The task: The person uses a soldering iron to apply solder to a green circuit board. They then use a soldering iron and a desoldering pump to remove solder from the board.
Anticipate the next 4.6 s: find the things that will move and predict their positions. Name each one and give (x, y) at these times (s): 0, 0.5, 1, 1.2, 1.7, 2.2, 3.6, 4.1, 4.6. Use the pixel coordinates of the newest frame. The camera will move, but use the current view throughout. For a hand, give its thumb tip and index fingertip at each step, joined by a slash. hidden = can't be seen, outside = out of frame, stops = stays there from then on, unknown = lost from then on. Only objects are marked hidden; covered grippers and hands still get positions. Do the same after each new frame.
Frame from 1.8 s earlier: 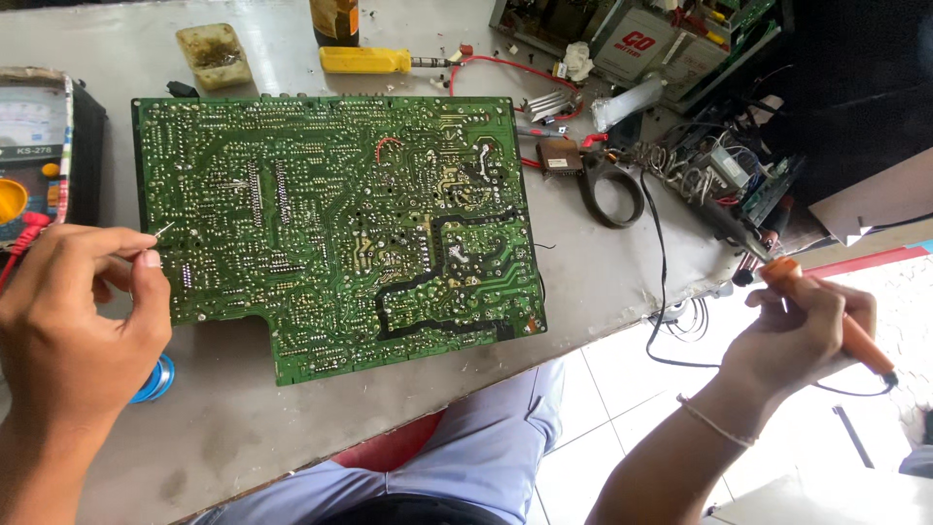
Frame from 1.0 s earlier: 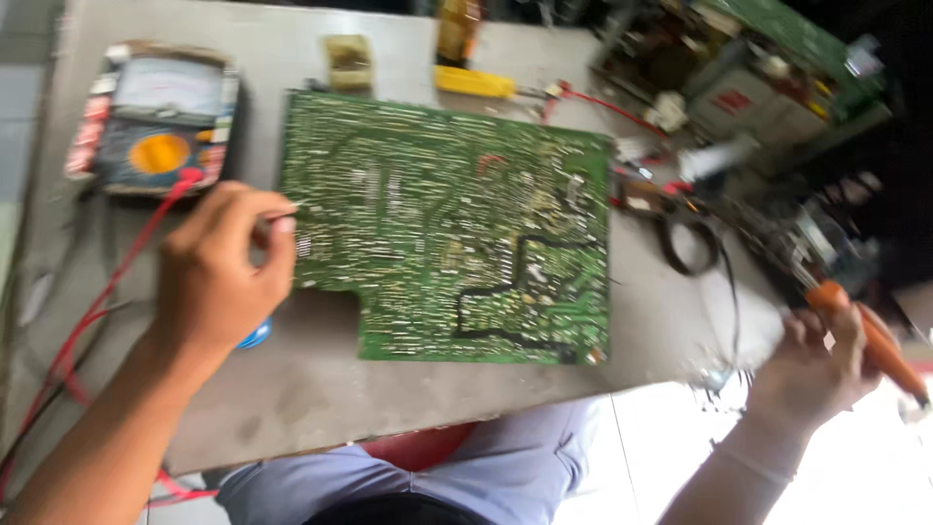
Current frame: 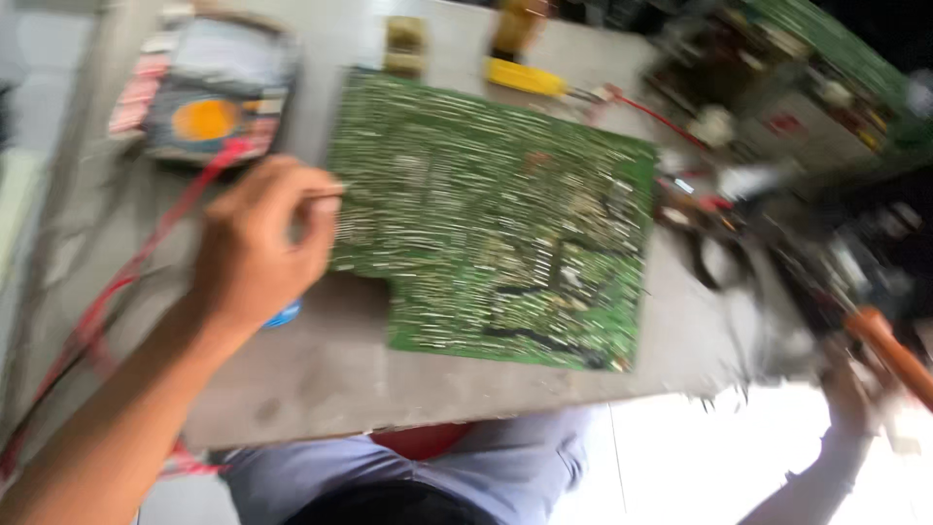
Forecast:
orange soldering iron: (866, 324) (866, 324) (866, 324) (866, 324) (866, 324) (866, 324) hidden hidden (784, 282)
red and black desoldering pump: hidden outside outside (743, 351) (403, 267) (229, 198) (204, 146) (174, 164) (128, 138)
thin solder wire: hidden hidden (354, 188) (338, 191) (294, 209) stops
right hand: (827, 343)/(874, 314) (928, 440)/outside outside (727, 351)/(795, 284) (402, 281)/(407, 222) (751, 332)/(767, 323) (836, 368)/(816, 374) unknown

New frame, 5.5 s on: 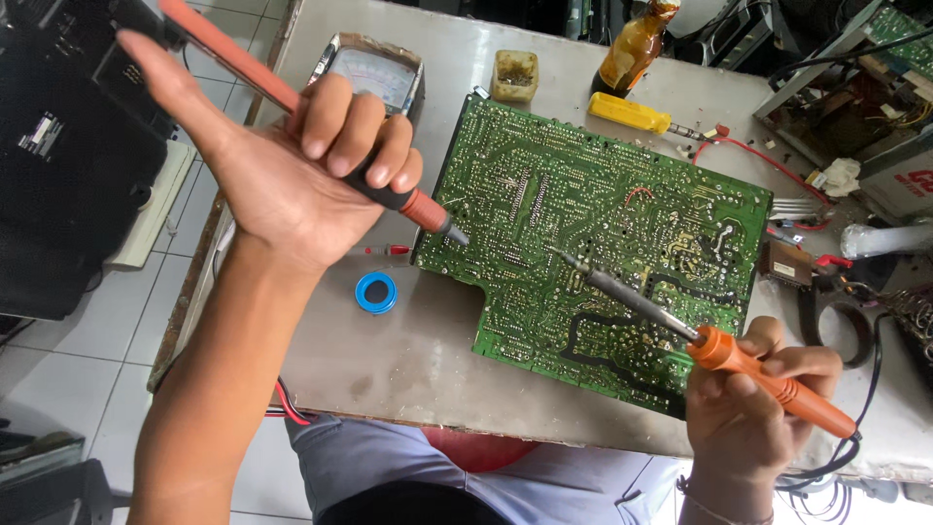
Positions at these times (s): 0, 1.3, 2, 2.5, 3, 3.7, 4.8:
orange soldering iron: (714, 349) (610, 423) (609, 413) (701, 423) (772, 427) (770, 426) (802, 214)
red and black desoldering pump: (328, 134) (362, 142) (364, 141) (323, 113) (283, 131) (295, 97) (398, 76)
left hand: (128, 64)/(296, 153) (349, 123)/(364, 106) (332, 107)/(353, 106) (277, 65)/(317, 50) (80, 39)/(235, 142) (247, 42)/(282, 70) (368, 34)/(392, 35)
right hand: (741, 376)/(775, 374) (637, 470)/(679, 464) (629, 452)/(674, 458) (674, 425)/(766, 484) (804, 460)/(841, 488) (811, 460)/(829, 477) (844, 239)/(869, 234)

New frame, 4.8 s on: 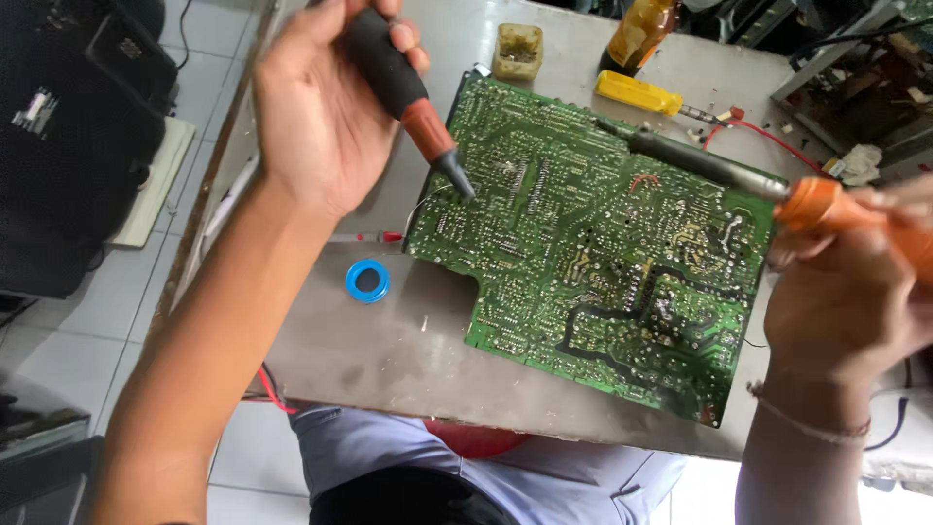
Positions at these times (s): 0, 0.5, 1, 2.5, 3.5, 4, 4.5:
orange soldering iron: (813, 206) (701, 241) (667, 269) (658, 278) stops
red and black desoldering pump: (376, 51) (364, 110) (385, 145) (406, 174) (424, 194) (423, 229) (424, 277)
left hand: (341, 4)/(368, 4) (330, 94)/(393, 52) (361, 138)/(407, 125) (387, 178)/(420, 154) (413, 203)/(434, 186) (418, 245)/(437, 230) (427, 300)/(449, 274)
right hand: (857, 233)/(885, 229) (722, 254)/(742, 247) (700, 265)/(714, 272) (682, 282)/(692, 281) stops

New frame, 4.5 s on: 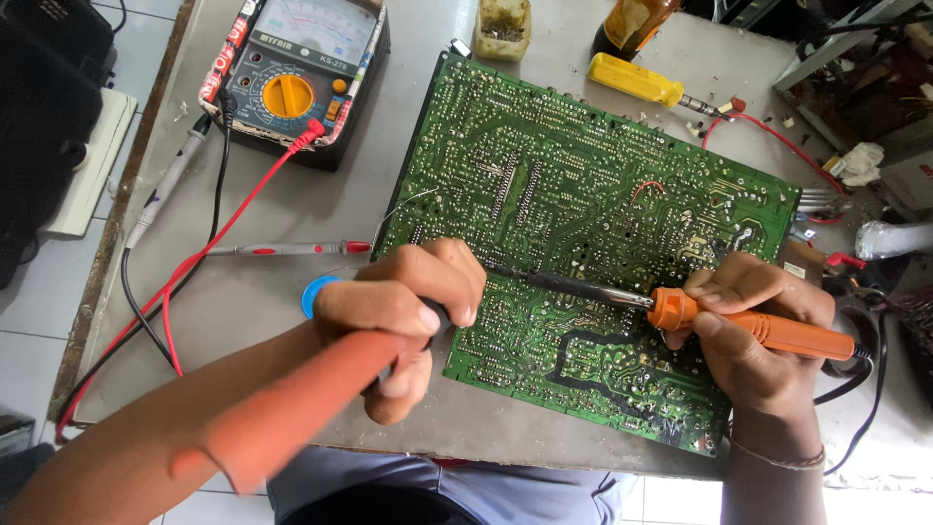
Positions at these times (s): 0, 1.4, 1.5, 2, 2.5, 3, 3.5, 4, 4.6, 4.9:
orange soldering iron: (672, 309) (703, 293) (704, 292) (697, 312) (685, 313) (682, 323) stops
red and black desoldering pump: (397, 338) (355, 110) (406, 158) (390, 184) (398, 157) (399, 166) (411, 203) (401, 364) (436, 322) (453, 480)
left hand: (401, 373)/(429, 330) (423, 114)/(414, 126) (444, 167)/(439, 145) (438, 194)/(398, 147) (404, 140)/(421, 136) (405, 154)/(425, 121) (384, 203)/(447, 166) unknown
right hand: (704, 319)/(709, 310) (740, 299)/(754, 304) (740, 301)/(756, 303) (736, 314)/(746, 307) (723, 315)/(732, 309) (716, 324)/(736, 327) (712, 323)/(726, 322) stops

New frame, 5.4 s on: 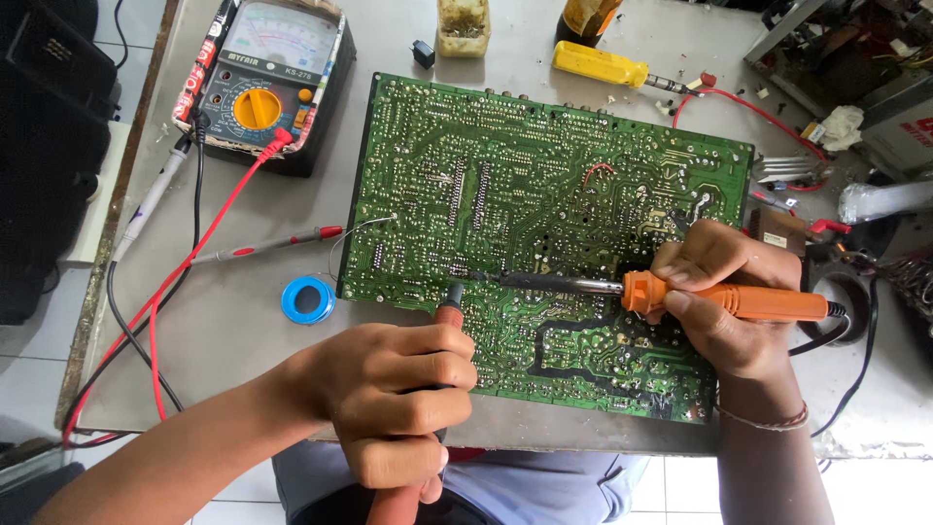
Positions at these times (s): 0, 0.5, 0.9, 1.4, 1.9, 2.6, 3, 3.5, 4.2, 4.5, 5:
orange soldering iron: (643, 292) (643, 292) (644, 292) (659, 279) stops
red and black desoldering pump: (417, 437) (410, 430) (418, 411) (179, 233) (340, 181) (343, 199) (331, 188) (367, 232) (309, 273) (372, 372) (402, 397)
left hand: (436, 493)/(421, 441) (437, 474)/(422, 429) (440, 462)/(439, 417) (250, 220)/(206, 196) (383, 193)/(375, 168) (368, 210)/(359, 193) (368, 176)/(354, 200) (363, 199)/(416, 192) (258, 216)/(358, 184) (402, 398)/(405, 371) (434, 430)/(418, 400)
right hand: (676, 290)/(689, 295) (673, 293)/(686, 295) (671, 294)/(687, 296) (688, 282)/(700, 278) stops

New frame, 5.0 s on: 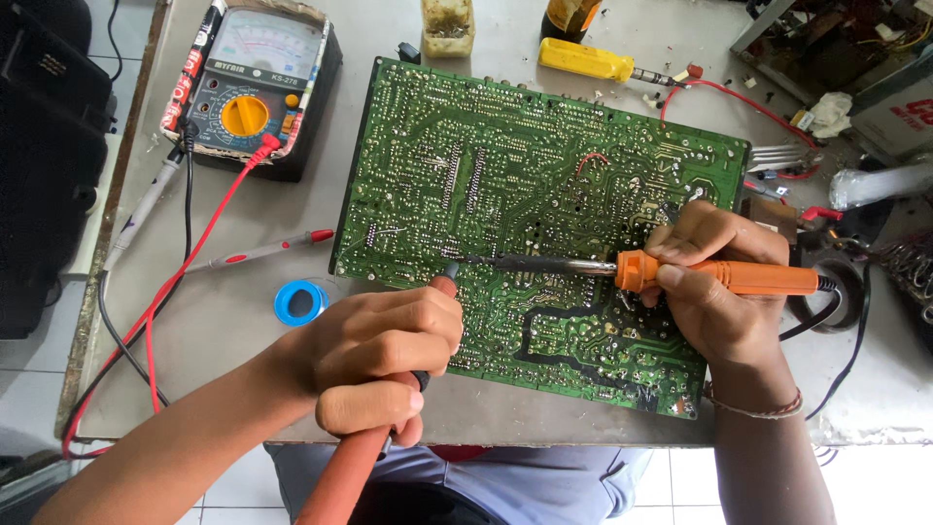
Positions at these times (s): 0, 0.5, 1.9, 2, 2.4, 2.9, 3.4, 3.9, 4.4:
orange soldering iron: (636, 271) (635, 272) (668, 263) (662, 270) (652, 268) (645, 268) (640, 275) stops
red and black desoldering pump: (386, 394) (392, 390) (318, 191) (324, 191) (322, 186) (354, 47) (280, 140) (254, 182) (317, 217)
green circuit board: (539, 230) (539, 230) (526, 247) (528, 242) (521, 228) (489, 220) stops
left hand: (419, 425)/(403, 397) (425, 416)/(417, 386) (367, 184)/(318, 130) (371, 180)/(325, 137) (363, 166)/(364, 174) outside (7, 175)/(330, 189) unknown
right hand: (665, 269)/(678, 272) (666, 269)/(679, 274) (707, 260)/(718, 254) (701, 266)/(708, 261) (685, 262)/(698, 261) (672, 262)/(689, 264) (671, 271)/(684, 272) stops

